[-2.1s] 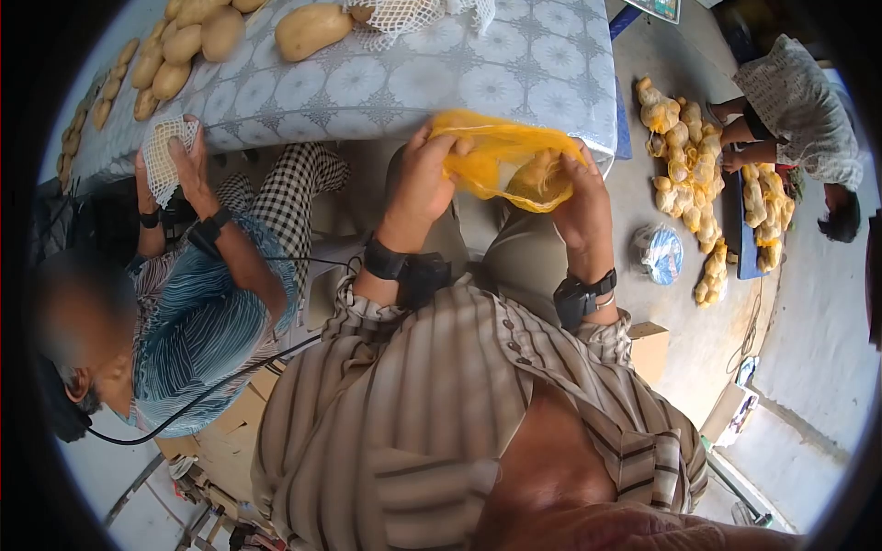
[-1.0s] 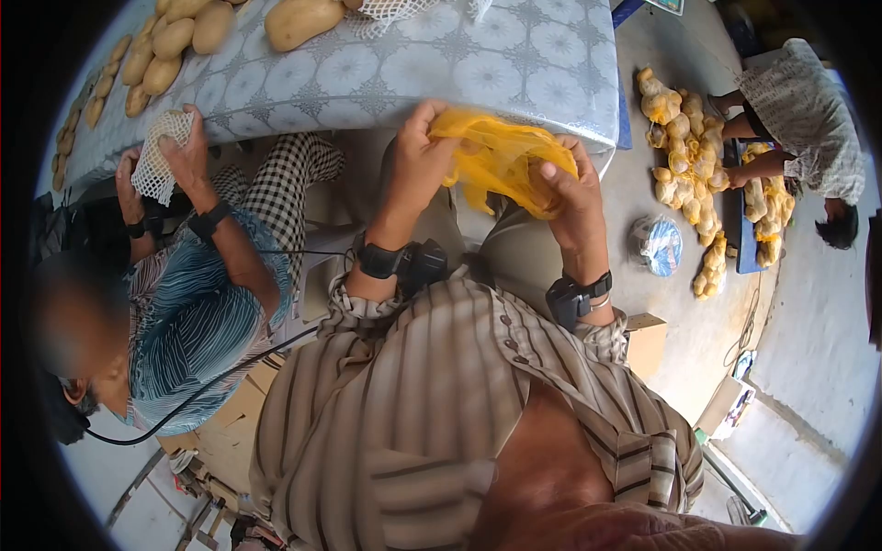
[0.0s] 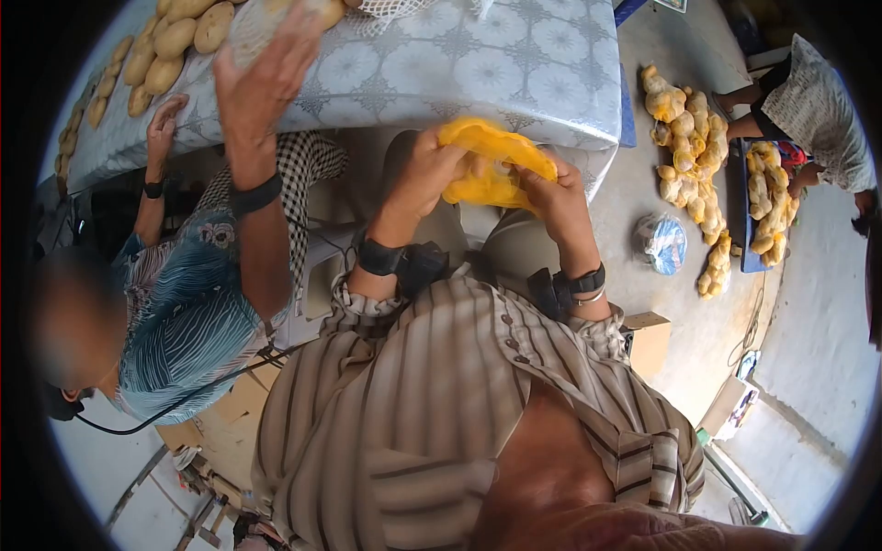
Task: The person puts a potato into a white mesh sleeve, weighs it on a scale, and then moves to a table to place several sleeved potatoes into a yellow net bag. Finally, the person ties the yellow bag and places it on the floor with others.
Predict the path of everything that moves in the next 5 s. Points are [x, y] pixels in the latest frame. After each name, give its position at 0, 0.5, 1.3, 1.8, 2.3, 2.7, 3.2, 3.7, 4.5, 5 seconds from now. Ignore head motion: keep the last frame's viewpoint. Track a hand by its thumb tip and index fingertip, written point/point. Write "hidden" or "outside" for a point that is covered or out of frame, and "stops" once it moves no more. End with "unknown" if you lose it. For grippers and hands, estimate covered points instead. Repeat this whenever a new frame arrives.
yellow net bag: [495, 163] [516, 174] [507, 179] [531, 165] [554, 118] [551, 112] [575, 95] [620, 88] [566, 56] [564, 45]
potato in white mesh sleeve: hidden hidden [430, 26] [430, 26] [448, 10] [437, 13] [488, 97] [561, 102] [576, 47] [570, 23]
left hand: [472, 147]/[487, 137] [503, 174]/[507, 145] [483, 164]/[488, 146] [498, 142]/[491, 118] [462, 38]/outside [437, 39]/outside [430, 100]/[458, 83] [509, 82]/[564, 93] [598, 74]/outside [572, 66]/[579, 40]
right hand: [516, 173]/[511, 160] [551, 162]/[543, 141] [533, 176]/[525, 153] [587, 165]/[573, 143] [612, 101]/[598, 87] [609, 97]/[594, 86] [595, 84]/[579, 72] [617, 111]/[606, 92] [601, 160]/[587, 113] [634, 118]/[630, 136]

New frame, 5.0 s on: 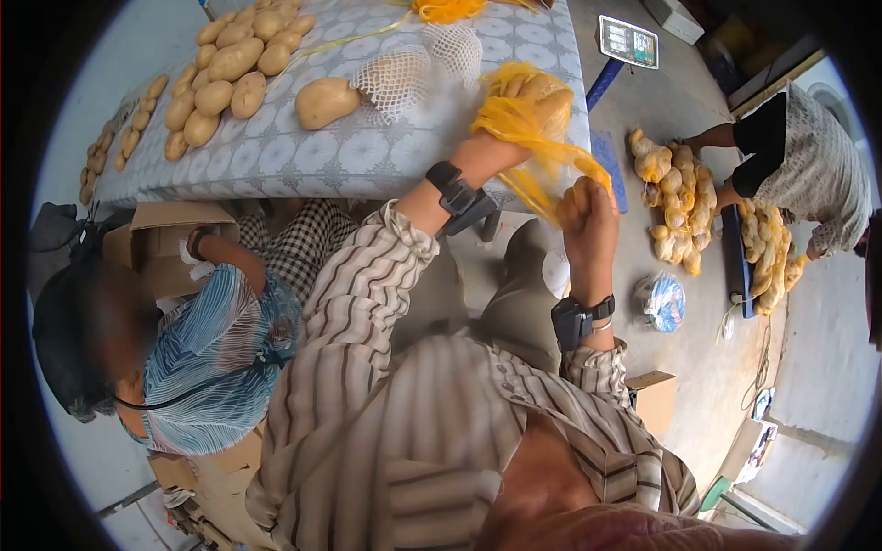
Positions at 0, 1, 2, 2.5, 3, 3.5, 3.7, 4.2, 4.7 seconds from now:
yellow net bag: [531, 127] [522, 153] [527, 143] [527, 107] [532, 127] [527, 129] [532, 132] [530, 147] [534, 153]
potato in white mesh sleeve: [394, 79] [407, 74] [547, 244] [548, 164] [536, 141] [540, 139] [552, 133] stops
potato in white mesh sleeve: [455, 48] [455, 48] [455, 48] [455, 48] [455, 48] [455, 48] [455, 48] [461, 49] [472, 54]
left hand: [540, 143]/[546, 119] [411, 90]/[408, 46] [521, 243]/[553, 211] [532, 174]/[535, 139] [531, 163]/[543, 139] [530, 179]/[559, 147] [538, 213]/[559, 191] [487, 65]/[479, 28] [489, 80]/[487, 53]
right hand: [593, 180]/[591, 195] [583, 184]/[573, 177] [584, 186]/[570, 180] [593, 184]/[578, 188] [583, 187]/[563, 199] [577, 172]/[555, 167] [580, 173]/[561, 169] [581, 178]/[560, 173] [578, 183]/[557, 176]

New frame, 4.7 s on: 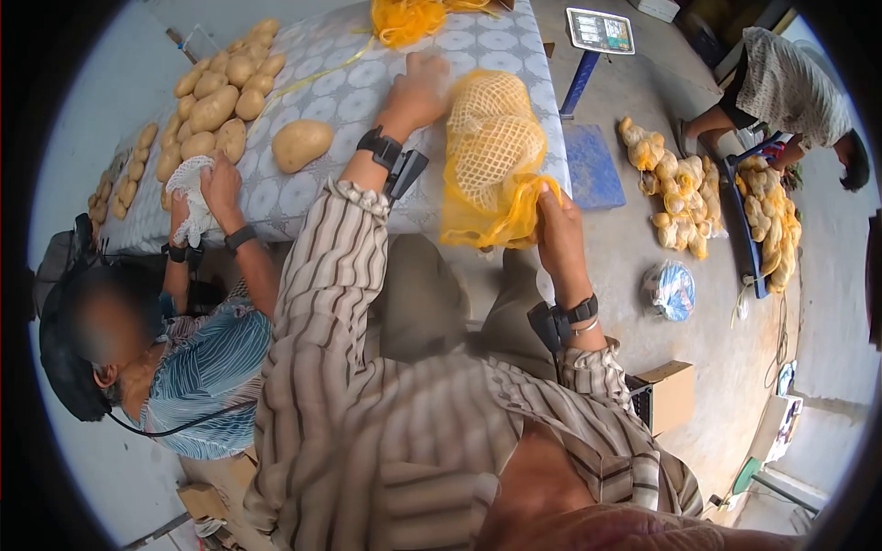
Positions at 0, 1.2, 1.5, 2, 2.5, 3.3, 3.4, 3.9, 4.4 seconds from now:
yellow net bag: [496, 163] [492, 149] [505, 159] [506, 150] [500, 139] [485, 112] [484, 110] [488, 122] [500, 124]
potato in white mesh sleeve: [429, 73] [505, 230] [500, 217] [498, 191] [513, 159] [494, 109] [494, 112] [498, 120] [498, 120]
left hand: [450, 96]/[443, 69] [480, 252]/[503, 196] [503, 240]/[516, 201] [510, 207]/[514, 169] [515, 194]/[542, 158] [499, 119]/[518, 82] [500, 131]/[515, 92] [489, 192]/[495, 174] [480, 201]/[487, 153]
right hand: [544, 186]/[524, 182] [546, 187]/[527, 191] [546, 205]/[525, 205] [537, 219]/[517, 225] [536, 217]/[524, 236] [532, 186]/[505, 188] [533, 187]/[509, 189] [532, 190]/[513, 193] [532, 194]/[515, 199]

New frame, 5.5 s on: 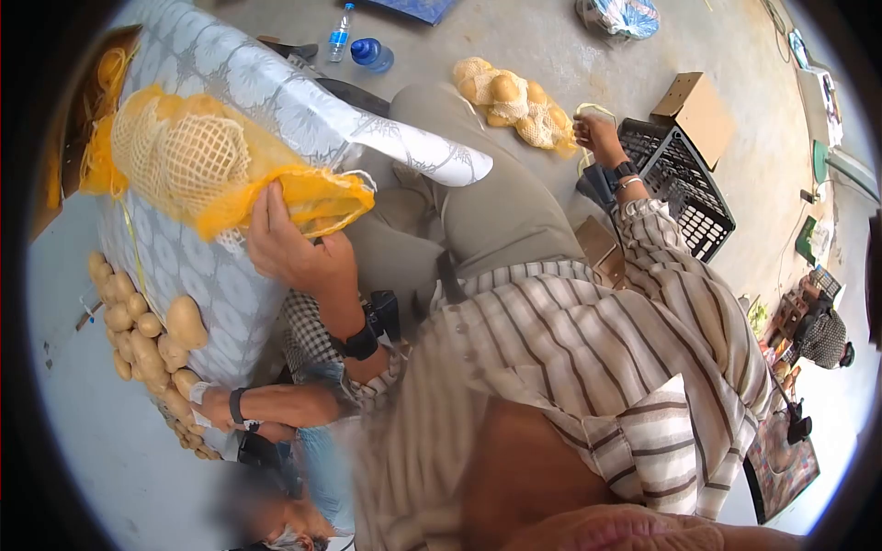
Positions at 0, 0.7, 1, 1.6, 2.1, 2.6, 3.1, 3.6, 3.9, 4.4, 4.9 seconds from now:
yellow net bag: [214, 165] [206, 160] [207, 162] hidden hidden [196, 200] [213, 151] [226, 175] [209, 177] [205, 183] [205, 183]
filled yellow net bag of potatoes: [513, 103] [513, 103] [513, 103] [513, 103] [513, 98] [509, 93] [501, 76] [455, 49] [449, 22] outside outside
right hand: [583, 116]/[575, 118] [579, 169]/[575, 170] [577, 172]/[575, 169] [558, 149]/[562, 139] [560, 146]/[560, 145] [561, 145]/[559, 143] [540, 66]/[540, 66] [507, 49]/[504, 53] [522, 44]/[518, 47] unknown

